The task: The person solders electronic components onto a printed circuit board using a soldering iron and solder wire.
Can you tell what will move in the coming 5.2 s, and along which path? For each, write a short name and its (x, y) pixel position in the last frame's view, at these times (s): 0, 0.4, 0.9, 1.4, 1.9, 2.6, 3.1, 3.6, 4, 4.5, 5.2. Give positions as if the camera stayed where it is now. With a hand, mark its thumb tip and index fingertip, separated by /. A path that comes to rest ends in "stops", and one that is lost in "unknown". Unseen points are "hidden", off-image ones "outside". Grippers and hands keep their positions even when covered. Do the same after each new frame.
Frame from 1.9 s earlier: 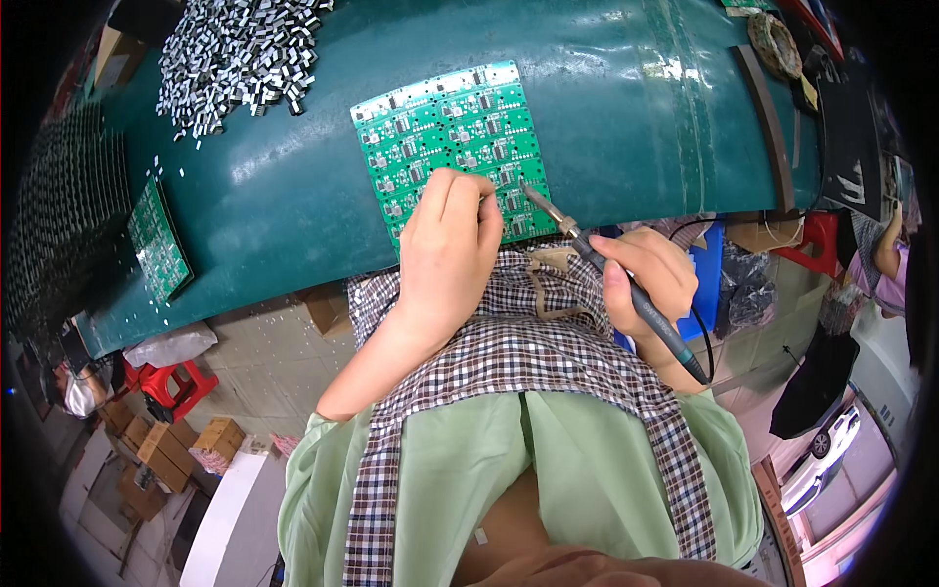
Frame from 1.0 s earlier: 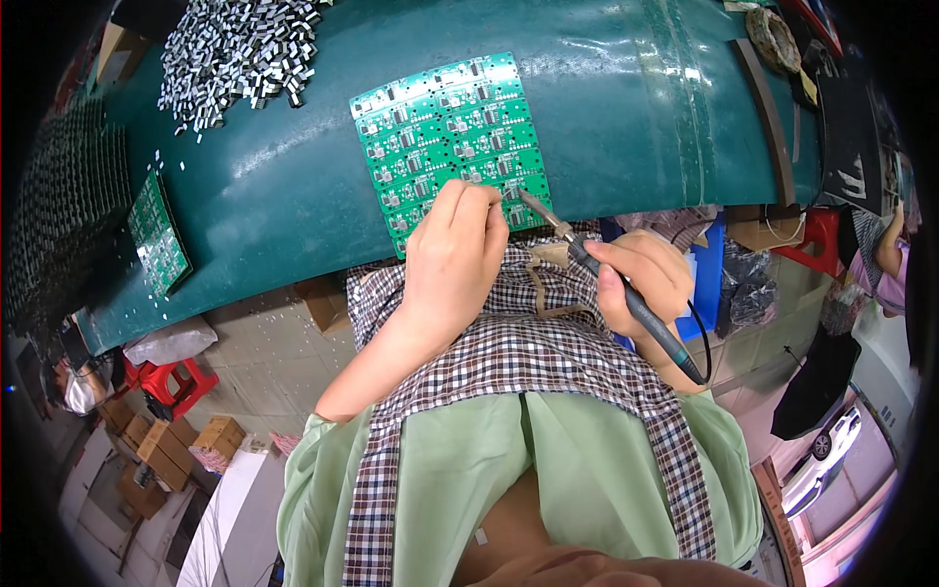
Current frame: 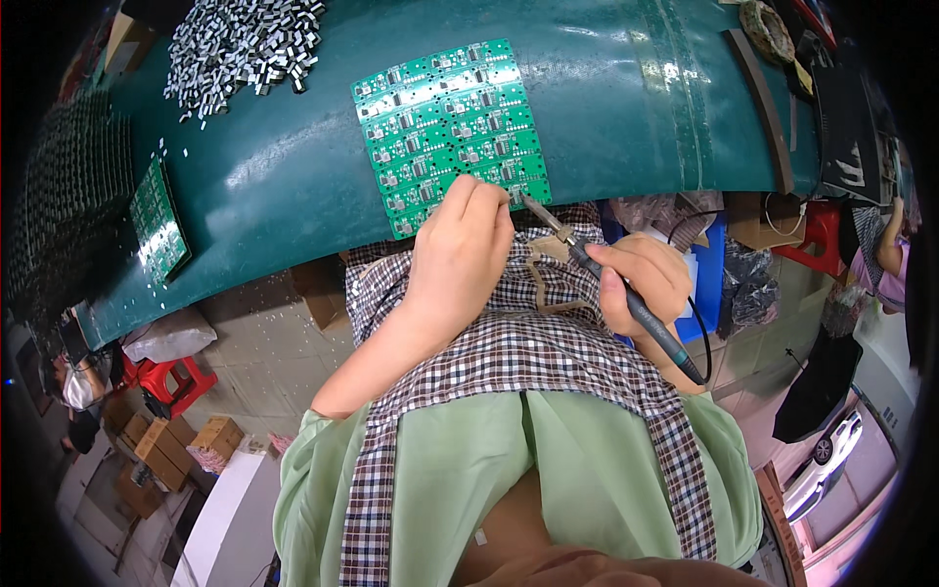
soldering iron: (610, 280) (615, 294) (573, 179) (503, 131) (499, 141) (508, 169) (520, 193) (519, 207) (525, 219) (535, 241) (531, 266)
thin solder wire: (512, 198) (518, 213) (260, 124) (390, 87) (403, 90) (413, 105) (414, 130) (424, 137) (422, 150) (430, 168) (440, 183)
left hand: (499, 210)/(502, 199) (491, 218)/(493, 213) (248, 139)/(254, 132) (387, 96)/(380, 89) (395, 99)/(388, 91) (406, 121)/(400, 111) (408, 144)/(402, 134) (411, 147)/(405, 142) (412, 165)/(409, 155) (418, 179)/(414, 172) (424, 193)/(421, 186)
right hand: (602, 266)/(595, 247) (609, 282)/(606, 258) (558, 194)/(571, 152) (493, 126)/(490, 100) (485, 133)/(483, 109) (496, 157)/(491, 135) (507, 179)/(506, 156) (512, 197)/(508, 176) (518, 209)/(514, 188) (526, 227)/(523, 208) (523, 250)/(517, 232)

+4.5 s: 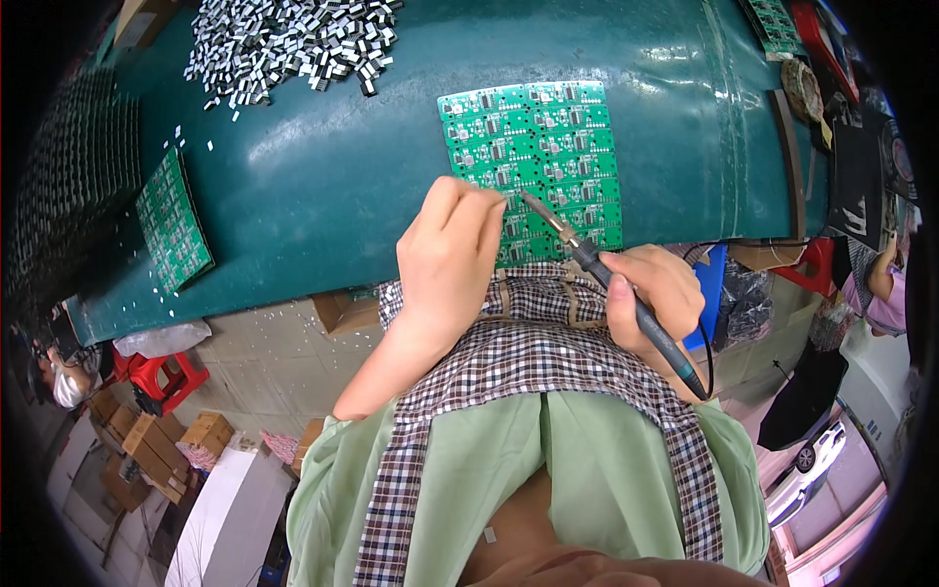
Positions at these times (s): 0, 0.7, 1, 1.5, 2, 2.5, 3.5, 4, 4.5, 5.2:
soldering iron: (613, 286) (603, 306) (614, 322) (603, 320) (607, 334) (602, 341) (846, 95) hidden hidden (673, 194)
green circuit board panel: (533, 172) (533, 172) (533, 172) (533, 172) (533, 172) (533, 172) (167, 232) (193, 199) (161, 246) (162, 235)
thin solder wire: (508, 198) (514, 213) (505, 231) (515, 232) (509, 244) (516, 253) hidden hidden hidden hidden
left hand: (493, 207)/(492, 202) (496, 221)/(496, 216) (495, 242)/(494, 234) (502, 240)/(505, 234) (498, 258)/(498, 250) (506, 255)/(506, 253) (148, 295)/(141, 277) (159, 277)/(165, 263) (199, 289)/(183, 278) (454, 239)/(465, 226)
right hand: (604, 271)/(607, 255) (595, 289)/(594, 274) (609, 306)/(608, 293) (596, 305)/(595, 291) (600, 320)/(599, 306) (597, 325)/(595, 310) unknown

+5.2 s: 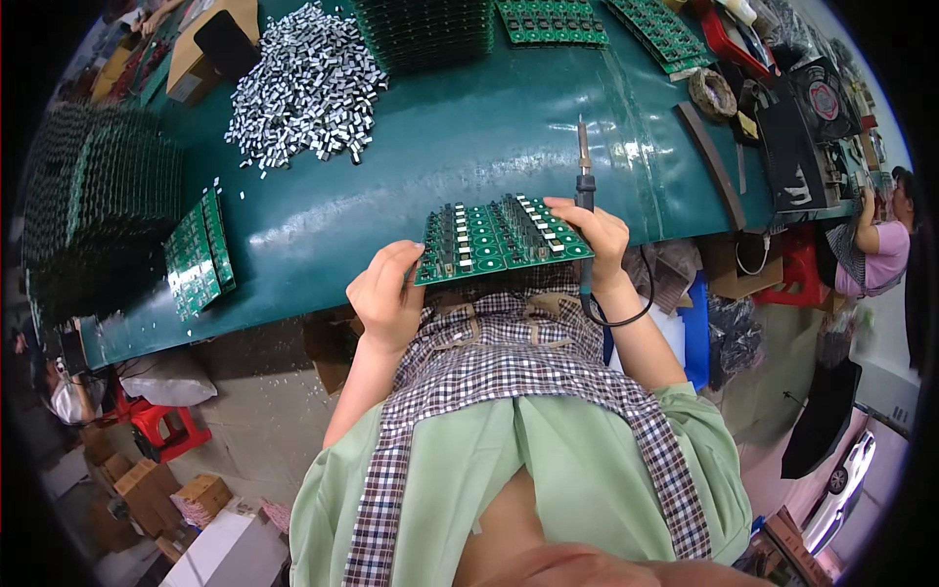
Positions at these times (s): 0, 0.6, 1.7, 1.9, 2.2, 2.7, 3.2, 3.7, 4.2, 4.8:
soldering iron: (585, 208) (591, 206) (600, 200) (592, 192) (580, 204) (578, 201) (580, 216) (579, 219) (578, 232) (581, 238)
green circuit board panel: (499, 239) (508, 238) (471, 207) stops
thin solder wire: hidden hidden (347, 181) (459, 114) (485, 157) (490, 158) (494, 164) (495, 171) (501, 176) (502, 190)
left hand: (413, 263)/(416, 247) (421, 270)/(424, 252) (334, 185)/(342, 181) (439, 143)/(437, 130) (480, 167)/(477, 162) (483, 168)/(480, 164) (486, 176)/(482, 168) (486, 184)/(484, 173) (493, 188)/(492, 179) (492, 201)/(492, 190)
right hand: (559, 217)/(559, 209) (563, 219)/(561, 208) (610, 210)/(597, 166) (584, 193)/(586, 170) (566, 199)/(571, 182) (561, 194)/(563, 181) (567, 210)/(569, 197) (567, 210)/(567, 199) (567, 222)/(569, 211) (571, 230)/(572, 218)

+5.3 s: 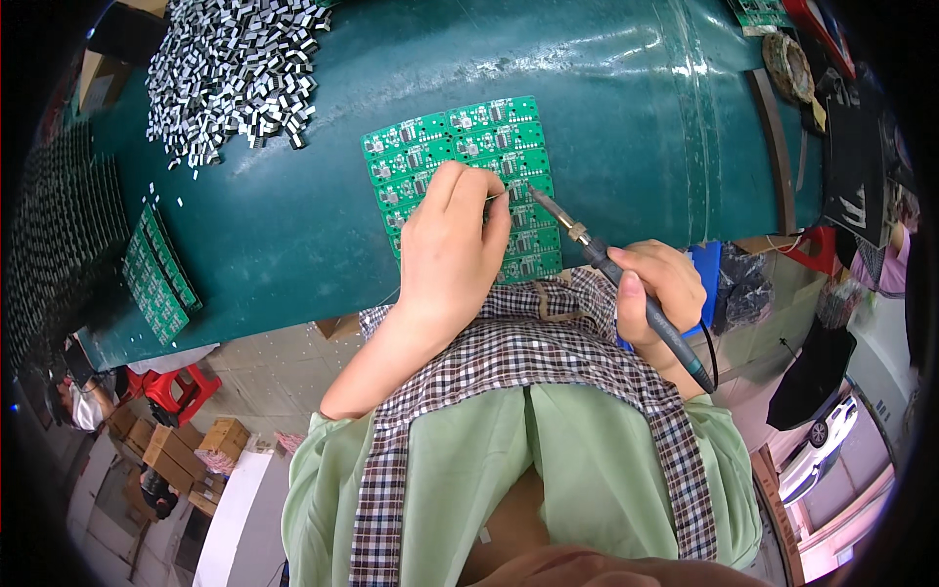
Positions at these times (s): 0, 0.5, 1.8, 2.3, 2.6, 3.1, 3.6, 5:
soldering iron: (622, 283) (611, 290) (606, 309) (609, 329) (607, 332) (610, 345) (605, 348) (655, 235)
thin solder wire: (505, 189) (517, 202) (515, 216) (511, 235) (517, 237) (517, 258) (525, 261) hidden
left hand: (496, 199)/(494, 190) (503, 205)/(504, 198) (502, 228)/(504, 219) (503, 247)/(502, 238) (506, 250)/(507, 241) (506, 266)/(507, 260) (511, 268)/(514, 264) (210, 140)/(196, 129)
right hand: (616, 268)/(618, 253) (604, 275)/(604, 261) (599, 291)/(600, 278) (604, 311)/(606, 299) (598, 313)/(600, 299) (602, 328)/(604, 317) (599, 333)/(601, 322) (643, 256)/(669, 220)

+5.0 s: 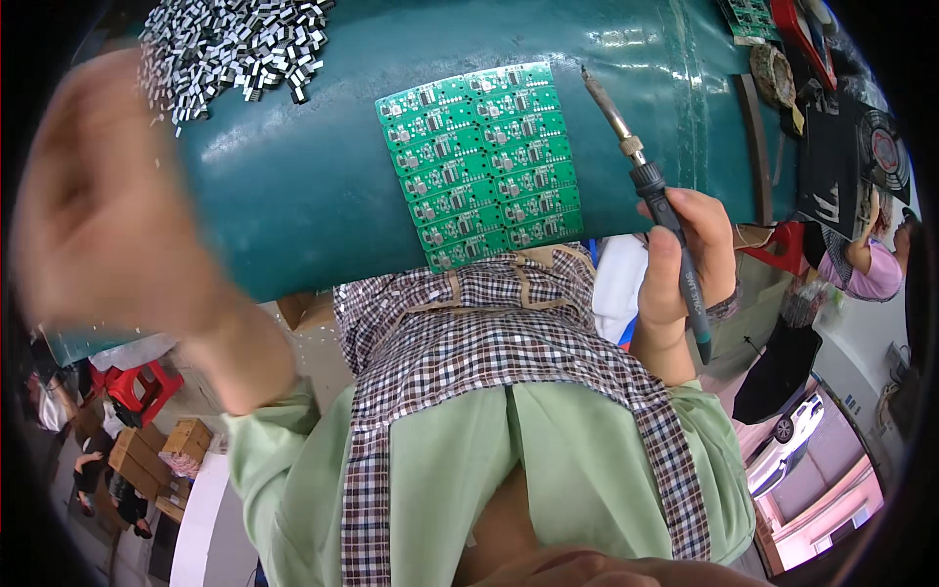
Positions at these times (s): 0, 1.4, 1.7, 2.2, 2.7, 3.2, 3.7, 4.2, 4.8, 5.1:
soldering iron: (660, 205) (545, 202) (563, 217) (549, 225) (564, 244) (551, 246) (562, 266) (552, 274) (560, 290) (557, 297)
thin solder wire: hidden (426, 120) (420, 135) (429, 140) (428, 159) (439, 168) (433, 182) (445, 190) (442, 207) (454, 216)
left hand: (226, 60)/(214, 46) (414, 134)/(408, 129) (410, 152)/(407, 144) (418, 157)/(415, 146) (419, 174)/(415, 165) (428, 180)/(424, 173) (428, 204)/(419, 195) (435, 197)/(427, 193) (431, 219)/(431, 208) (440, 223)/(437, 216)
right hand: (648, 224)/(674, 192) (526, 193)/(530, 167) (550, 205)/(551, 180) (532, 213)/(534, 188) (546, 229)/(548, 208) (539, 237)/(541, 216) (551, 252)/(554, 235) (541, 264)/(543, 245) (549, 275)/(548, 260) (549, 283)/(550, 268)

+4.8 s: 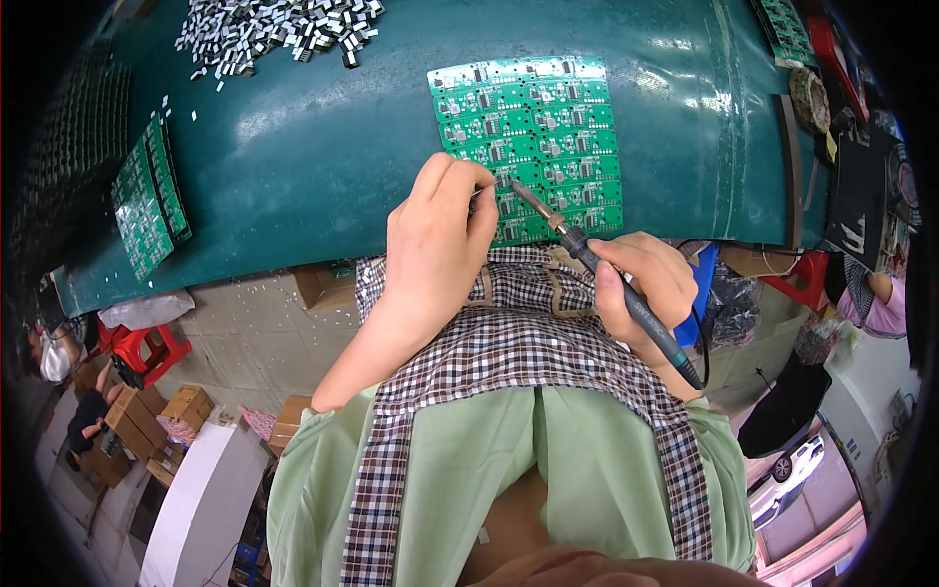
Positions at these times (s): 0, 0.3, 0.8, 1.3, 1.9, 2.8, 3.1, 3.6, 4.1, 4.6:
soldering iron: (606, 276) (602, 283) (609, 268) (609, 290) (615, 311) (667, 274) (626, 220) outside outside (783, 101)
green circuit board panel: (528, 150) (528, 150) (528, 150) (528, 150) (528, 150) (528, 150) (510, 133) (114, 205) (157, 183) (156, 180)
thin solder wire: (494, 182) (505, 192) (494, 172) (495, 200) (499, 224) (444, 219) hidden hidden hidden hidden
left hand: (482, 193)/(484, 181) (490, 198)/(489, 189) (481, 184)/(480, 174) (486, 214)/(485, 205) (489, 231)/(488, 222) (461, 226)/(447, 198) (424, 202)/(409, 163) (109, 279)/(106, 261) (139, 248)/(138, 234) (133, 217)/(148, 220)
right hand: (596, 261)/(598, 244) (595, 269)/(598, 252) (600, 258)/(602, 237) (598, 279)/(601, 261) (607, 299)/(609, 284) (634, 273)/(662, 246) (595, 210)/(639, 175) outside outside (802, 141)/(809, 133)

